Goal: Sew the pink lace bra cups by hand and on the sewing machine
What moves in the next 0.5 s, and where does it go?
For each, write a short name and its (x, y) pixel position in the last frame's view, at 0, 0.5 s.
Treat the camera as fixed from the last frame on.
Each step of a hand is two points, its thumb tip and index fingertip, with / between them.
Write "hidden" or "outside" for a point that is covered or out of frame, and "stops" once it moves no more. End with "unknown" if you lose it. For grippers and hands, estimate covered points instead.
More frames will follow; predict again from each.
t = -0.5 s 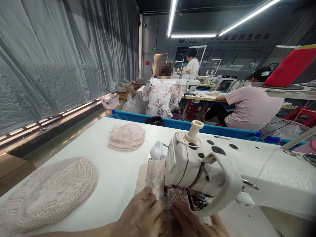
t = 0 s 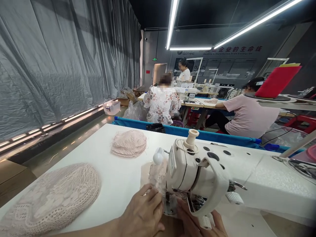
pink lace bra cup: (156, 179) (138, 192)
left hand: (167, 230)/(164, 206) outside/(144, 227)

